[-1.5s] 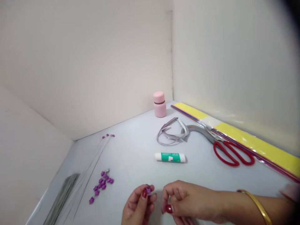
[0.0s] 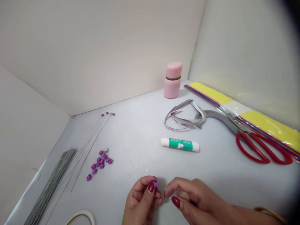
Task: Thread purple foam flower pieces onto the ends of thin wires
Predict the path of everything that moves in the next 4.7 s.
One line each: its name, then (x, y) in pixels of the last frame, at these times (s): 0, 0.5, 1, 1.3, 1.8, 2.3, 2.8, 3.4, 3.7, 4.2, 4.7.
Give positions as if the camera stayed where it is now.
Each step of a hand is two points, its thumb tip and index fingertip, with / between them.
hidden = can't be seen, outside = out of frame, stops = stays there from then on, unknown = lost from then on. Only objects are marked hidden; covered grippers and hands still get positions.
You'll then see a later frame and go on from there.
purple foam flower piece: (155, 184) (158, 185) (160, 185) (162, 188) (163, 189) stops
thin grey wire: (187, 205) (190, 207) (191, 210) (193, 210) (193, 211) (194, 211) stops
left hand: (158, 185)/(155, 180) (160, 186)/(157, 182) (162, 186)/(159, 182) (164, 186)/(162, 185) (165, 189)/(164, 186) (164, 189)/(164, 186) (166, 190)/(165, 190) (167, 191)/(166, 192) stops
right hand: (173, 197)/(168, 202) (173, 196)/(169, 202) (171, 198)/(167, 205) (173, 198)/(166, 208) (174, 198)/(168, 207) (174, 199)/(167, 208) (173, 198)/(171, 207) (175, 198)/(174, 208) (175, 199)/(174, 209) (176, 200)/(177, 209) (176, 200)/(178, 210)

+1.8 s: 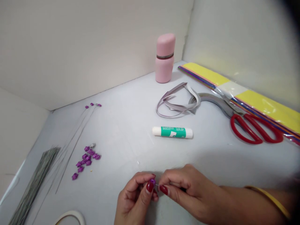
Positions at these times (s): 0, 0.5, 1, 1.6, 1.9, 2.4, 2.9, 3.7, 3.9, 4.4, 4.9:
left hand: (155, 183)/(154, 178) (154, 183)/(154, 179) (156, 184)/(155, 183) (157, 185)/(156, 186) stops
right hand: (165, 190)/(158, 200) (165, 190)/(158, 201) (165, 189)/(162, 197) (166, 189)/(166, 199) (167, 190)/(166, 200) (167, 190)/(168, 200) (167, 191)/(170, 201) (167, 191)/(168, 200) stops

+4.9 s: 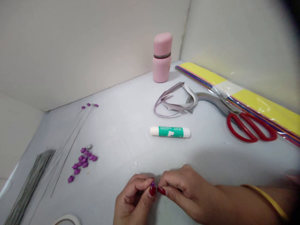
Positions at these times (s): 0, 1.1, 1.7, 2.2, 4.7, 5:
purple foam flower piece: (153, 184) (151, 182) (147, 158) (113, 186) (107, 158) (107, 161)
thin grey wire: (184, 202) (184, 201) (186, 194) outside (143, 200) (146, 200)
left hand: (156, 186)/(154, 187) (148, 181)/(149, 173) (156, 188)/(157, 188) (107, 189)/(116, 172) unknown
right hand: (163, 189)/(166, 198) (162, 188)/(158, 198) (154, 164)/(157, 172) (116, 211)/(129, 203) (120, 175)/(128, 175) (117, 182)/(129, 179)

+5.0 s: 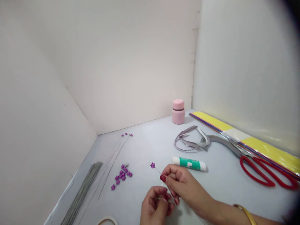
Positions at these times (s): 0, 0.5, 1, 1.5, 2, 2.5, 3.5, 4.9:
purple foam flower piece: (153, 165) (149, 172) (150, 166) (145, 179) (147, 174) (146, 179) (150, 183) (150, 178)
thin grey wire: (176, 193) (174, 201) (174, 198) (173, 210) (173, 206) (173, 210) (179, 205) (179, 201)
left hand: (168, 192)/(166, 194) (148, 180)/(147, 177) (150, 180)/(149, 178) (137, 176)/(139, 170) (139, 177)/(141, 172) (144, 178)/(144, 176) (148, 180)/(147, 179) (145, 178)/(144, 172)
right hand: (160, 176)/(164, 182) (157, 179)/(159, 188) (158, 175)/(160, 182) (154, 190)/(158, 197) (155, 188)/(158, 193) (154, 191)/(158, 196) (158, 187)/(158, 193) (159, 182)/(158, 187)

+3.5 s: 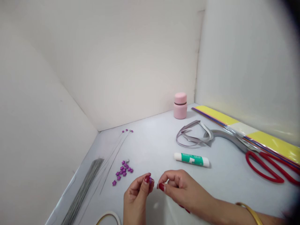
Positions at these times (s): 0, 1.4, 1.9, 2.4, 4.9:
purple foam flower piece: (151, 180) (151, 174) (153, 144) (133, 134) (124, 133)
thin grey wire: (181, 202) (181, 198) (172, 175) (144, 172) (112, 162)
left hand: (148, 178)/(148, 175) (145, 175)/(144, 168) unknown
right hand: (159, 184)/(159, 190) (160, 179)/(159, 184) (159, 151)/(159, 156) (162, 151)/(159, 158) unknown

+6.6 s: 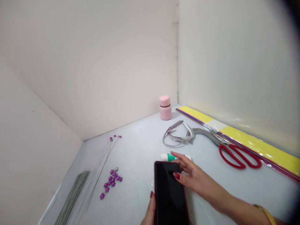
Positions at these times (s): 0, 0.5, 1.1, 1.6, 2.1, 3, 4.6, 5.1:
smartphone in dark red case: (171, 196) (149, 193) (155, 194) (158, 203) (159, 201) (162, 203) (158, 203) (154, 200)
left hand: (153, 189)/(178, 200) (135, 188)/(151, 183) (140, 185)/(162, 178) (143, 186)/(164, 184) (140, 188)/(162, 180) (145, 186)/(168, 183) (139, 188)/(158, 182) (136, 189)/(153, 181)
right hand: (174, 175)/(168, 162) (169, 198)/(165, 191) (172, 194)/(160, 187) (186, 221)/(174, 210) outside (175, 223)/(166, 215) (185, 210)/(175, 205) outside

